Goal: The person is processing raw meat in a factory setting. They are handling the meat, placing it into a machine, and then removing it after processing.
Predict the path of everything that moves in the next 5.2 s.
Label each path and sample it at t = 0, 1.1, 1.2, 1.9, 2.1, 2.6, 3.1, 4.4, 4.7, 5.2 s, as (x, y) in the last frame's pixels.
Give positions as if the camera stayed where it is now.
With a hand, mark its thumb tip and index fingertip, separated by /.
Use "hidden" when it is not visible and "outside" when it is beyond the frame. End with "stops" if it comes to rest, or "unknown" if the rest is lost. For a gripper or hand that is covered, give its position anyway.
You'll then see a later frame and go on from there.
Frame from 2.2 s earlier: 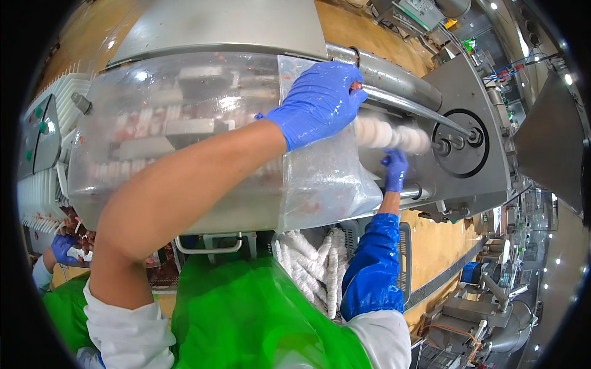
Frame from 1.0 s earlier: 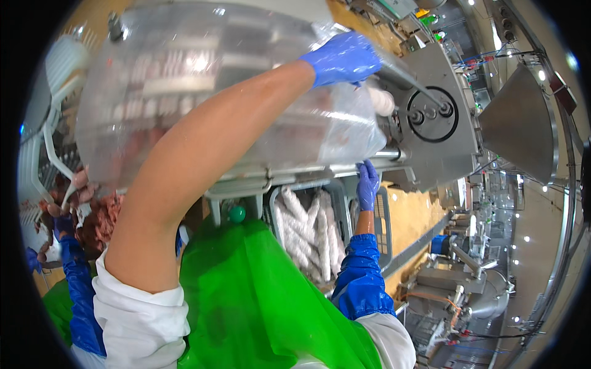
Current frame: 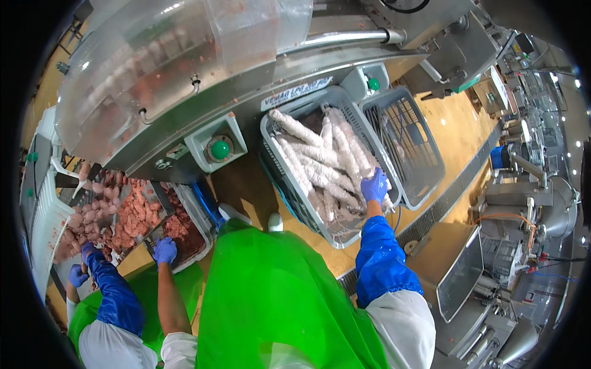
metal rod with white sausage casing: (349, 149) (353, 139) (352, 136) (362, 53) (312, 17) (140, 29) outside outside (149, 5) (151, 8)
left hand: (172, 243)/(170, 241) (281, 136)/(289, 127) (292, 121)/(303, 109) (279, 100)/(264, 40) (269, 129)/(264, 103) (104, 109)/(99, 97) (111, 31)/(117, 6) (110, 34)/(108, 33) (106, 40)/(101, 39) (110, 39)/(104, 38)
right hand: (367, 178)/(378, 168) (365, 174)/(373, 164) (368, 174)/(376, 163) (352, 103)/(366, 84) (254, 73)/(274, 45) outside outside outside outside outside

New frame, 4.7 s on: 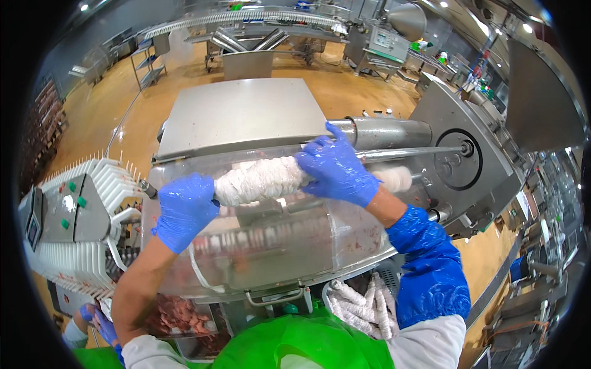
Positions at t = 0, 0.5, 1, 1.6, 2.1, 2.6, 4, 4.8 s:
metal rod with white sausage casing: (261, 180) (261, 180) (257, 181) (257, 181) (242, 217) (346, 353) outside outside
bunched pale sausage casing with loose tail: hidden (411, 153) (435, 151) stops
left hand: (208, 194)/(204, 194) (213, 196)/(208, 195) (210, 193)/(207, 191) (209, 192)/(205, 189) (198, 206)/(198, 190) (319, 310)/(337, 292) (401, 362)/(404, 357) (392, 349)/(395, 340)
right hand: (311, 181)/(298, 156) (317, 183)/(310, 165) (303, 179)/(297, 164) (326, 170)/(323, 148) (332, 192)/(354, 185) (355, 316)/(364, 310) outside (414, 361)/(419, 361)

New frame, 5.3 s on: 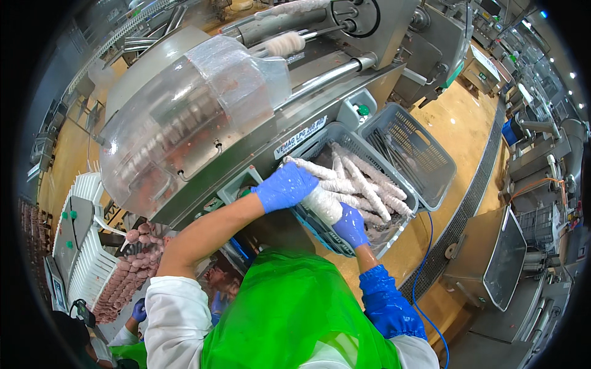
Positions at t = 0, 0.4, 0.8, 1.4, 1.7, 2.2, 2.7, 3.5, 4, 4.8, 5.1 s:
metal rod with white sausage casing: (321, 203) (315, 171) (311, 169) (308, 165) stops
bunched pale sausage casing: (284, 44) (284, 44) (284, 44) (285, 45) (278, 47) (270, 55) (263, 46) stops
bunched pale sausage casing with loose tail: (300, 6) (300, 6) (300, 6) (303, 8) (298, 6) (295, 8) (284, 23) (268, 15) stops
left hand: (306, 189)/(311, 182) (228, 110)/(243, 85) (213, 55)/(218, 40) (255, 33)/(252, 31) (251, 32)/(245, 34) (246, 35)/(242, 36) (247, 34)/(244, 36) (171, 74)/(170, 85) (204, 220)/(206, 229) (246, 196)/(245, 193) (253, 193)/(252, 189)
right hand: (327, 214)/(333, 208) (307, 186)/(315, 192) (305, 186)/(322, 179) (289, 64)/(285, 64) (294, 63)/(288, 64) (302, 62)/(297, 57) (289, 11)/(289, 11) (247, 35)/(243, 26) (301, 103)/(304, 90) (303, 99)/(300, 85) (313, 95)/(312, 80)

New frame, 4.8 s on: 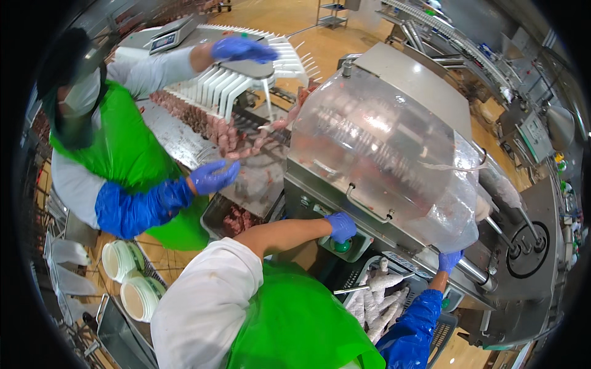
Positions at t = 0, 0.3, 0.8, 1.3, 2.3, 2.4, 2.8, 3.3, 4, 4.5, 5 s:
right hand: (440, 245)/(451, 236) (446, 251)/(459, 243) (445, 250)/(455, 244) (445, 247)/(455, 241) (442, 251)/(457, 243) (441, 250)/(456, 241) (443, 254)/(456, 249) (435, 244)/(441, 242) stops

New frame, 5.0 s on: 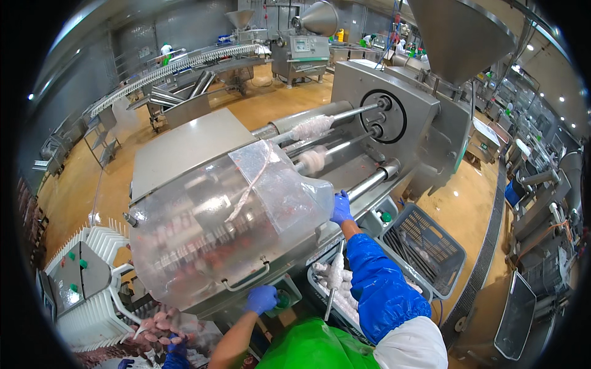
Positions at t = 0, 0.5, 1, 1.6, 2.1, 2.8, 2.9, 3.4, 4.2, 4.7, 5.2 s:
left hand: (279, 302)/(275, 299) (279, 299)/(279, 297) (286, 294)/(285, 289) (276, 304)/(273, 302) stops
right hand: (325, 211)/(325, 205) (326, 209)/(328, 204) (343, 207)/(344, 203) (309, 177)/(303, 176) (315, 173)/(310, 169) (371, 225)/(388, 217) (373, 225)/(389, 217) (378, 227)/(393, 216) stops

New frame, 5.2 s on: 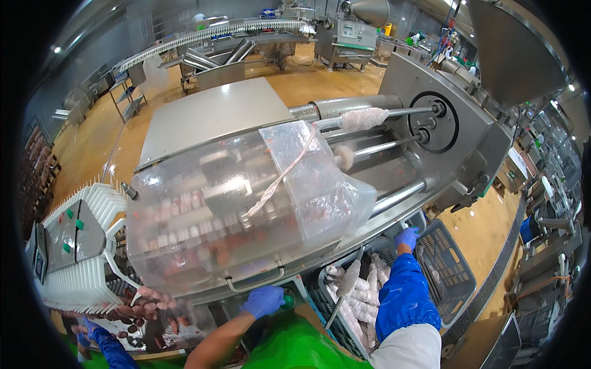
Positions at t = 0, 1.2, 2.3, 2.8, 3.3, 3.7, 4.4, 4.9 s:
right hand: (402, 234)/(419, 227) (402, 236)/(420, 229) (403, 235)/(421, 228) (399, 235)/(408, 232) (400, 232)/(405, 229) (397, 235)/(412, 231) (397, 238)/(414, 228) (369, 257)/(376, 255)

